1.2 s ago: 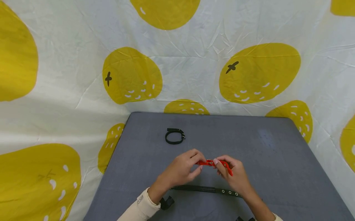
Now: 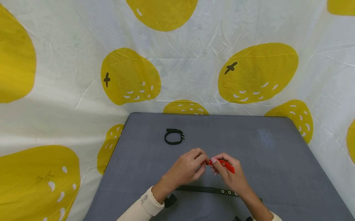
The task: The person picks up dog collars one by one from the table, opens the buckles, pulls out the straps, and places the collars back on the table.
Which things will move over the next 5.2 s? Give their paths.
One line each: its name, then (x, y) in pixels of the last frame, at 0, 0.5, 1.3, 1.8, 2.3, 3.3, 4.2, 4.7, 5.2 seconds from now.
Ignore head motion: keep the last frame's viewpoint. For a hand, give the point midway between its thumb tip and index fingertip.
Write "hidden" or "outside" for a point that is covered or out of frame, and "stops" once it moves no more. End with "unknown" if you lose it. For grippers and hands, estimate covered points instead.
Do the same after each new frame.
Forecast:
red dog collar: (211, 163) (209, 164) (203, 165) stops
left hand: (209, 164) (209, 169) (211, 168) (214, 170) (216, 174) (214, 171) (213, 171) (214, 174) (211, 169)
right hand: (216, 162) (215, 162) (218, 169) (216, 171) (217, 173) (216, 171) (221, 174) (216, 174) (222, 172)

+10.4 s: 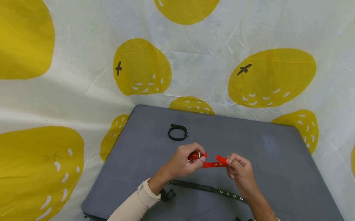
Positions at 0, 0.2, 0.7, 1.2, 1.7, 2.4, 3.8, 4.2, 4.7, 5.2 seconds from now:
red dog collar: (209, 165) (211, 164) (213, 159) (210, 163) (212, 170) (209, 170) (206, 168) stops
black dog collar: (178, 133) (178, 133) (178, 133) (178, 133) (178, 133) (178, 133) (180, 133) (180, 136) (187, 136) (197, 144)
left hand: (208, 159) (208, 159) (192, 143) (172, 142) (171, 156) (169, 162) (183, 127) (180, 132) (187, 130) (198, 139)
right hand: (233, 166) (234, 163) (243, 159) (249, 161) (255, 170) (258, 183) (200, 136) (189, 133) (195, 132) (209, 142)

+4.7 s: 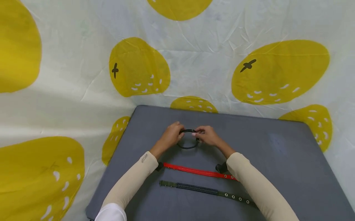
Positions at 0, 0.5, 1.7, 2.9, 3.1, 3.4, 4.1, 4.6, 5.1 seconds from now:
black dog collar: (188, 139) (198, 150) (200, 172) (202, 171) (200, 170) (199, 171) (201, 171) (202, 171) (200, 168)
left hand: (188, 133) (198, 145) (210, 172) (208, 174) (207, 173) (209, 175) (207, 173) (208, 174) (205, 171)
right hand: (196, 134) (210, 147) (214, 174) (221, 177) (216, 174) (213, 177) (215, 179) (222, 178) (218, 175)

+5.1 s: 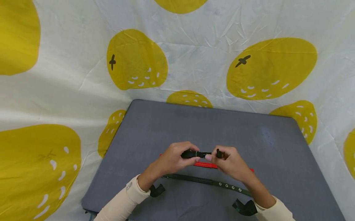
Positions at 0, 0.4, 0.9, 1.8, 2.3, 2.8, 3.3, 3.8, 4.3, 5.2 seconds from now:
black dog collar: (199, 154) (201, 155) (201, 156) (209, 162) (210, 165) (213, 163) (210, 163) (204, 156) stops
left hand: (203, 158) (202, 158) (204, 159) (205, 162) (206, 164) (213, 162) (212, 168) (213, 160) (215, 162) (215, 163)
right hand: (214, 161) (214, 158) (212, 161) (210, 165) (211, 168) (221, 163) (220, 164) (219, 161) (218, 167) (225, 166)

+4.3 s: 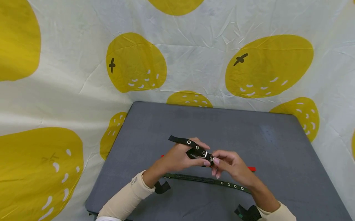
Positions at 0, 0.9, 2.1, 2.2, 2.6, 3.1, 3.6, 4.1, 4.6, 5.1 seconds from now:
right hand: (215, 164) (222, 163) (218, 162) (216, 162) (220, 162) (221, 161) (222, 163) (224, 161) (221, 163) (222, 160)

